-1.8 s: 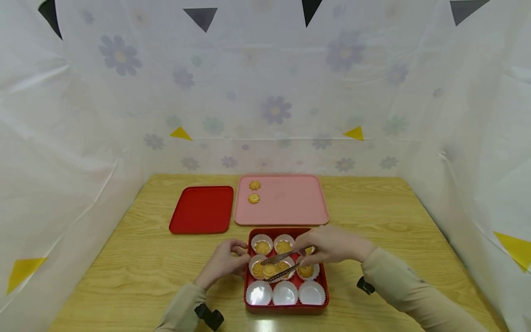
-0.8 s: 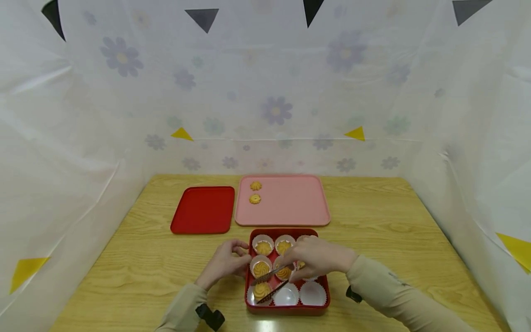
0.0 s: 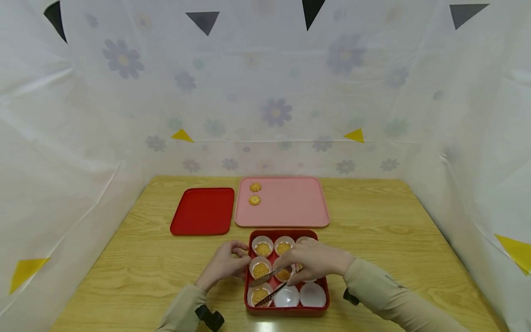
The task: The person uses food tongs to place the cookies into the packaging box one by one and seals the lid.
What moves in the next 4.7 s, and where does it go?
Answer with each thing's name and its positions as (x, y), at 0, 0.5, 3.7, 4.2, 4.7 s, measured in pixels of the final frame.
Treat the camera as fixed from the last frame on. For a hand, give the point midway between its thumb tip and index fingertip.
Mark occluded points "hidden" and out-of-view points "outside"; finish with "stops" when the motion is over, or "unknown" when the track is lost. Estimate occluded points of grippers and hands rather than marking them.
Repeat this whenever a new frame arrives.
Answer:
metal food tongs: (278, 279) (285, 265) hidden hidden hidden
right hand: (282, 279) (292, 268) unknown

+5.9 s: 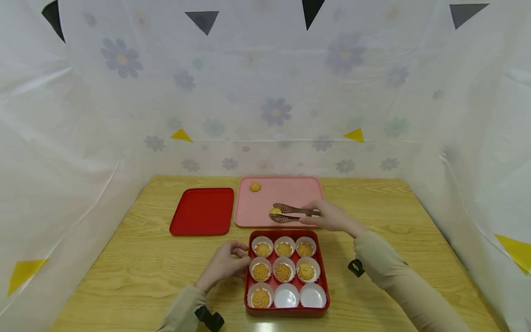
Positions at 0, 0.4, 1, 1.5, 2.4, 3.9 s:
metal food tongs: hidden (307, 238) (311, 265) (305, 278) (304, 281) (280, 197)
pale yellow swirl cookie: hidden (285, 240) (288, 273) (287, 290) (286, 298) (286, 298)

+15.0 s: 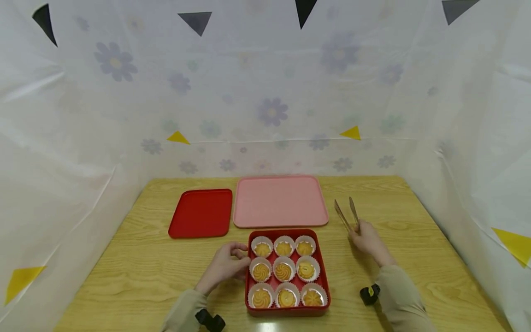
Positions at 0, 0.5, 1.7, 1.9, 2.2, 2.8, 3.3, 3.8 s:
left hand: (251, 257) (251, 257) (231, 233) (199, 215) (175, 213) (175, 218) (171, 217) unknown
right hand: (355, 234) (355, 236) (346, 222) (342, 223) (335, 223) (332, 227) (332, 227) unknown

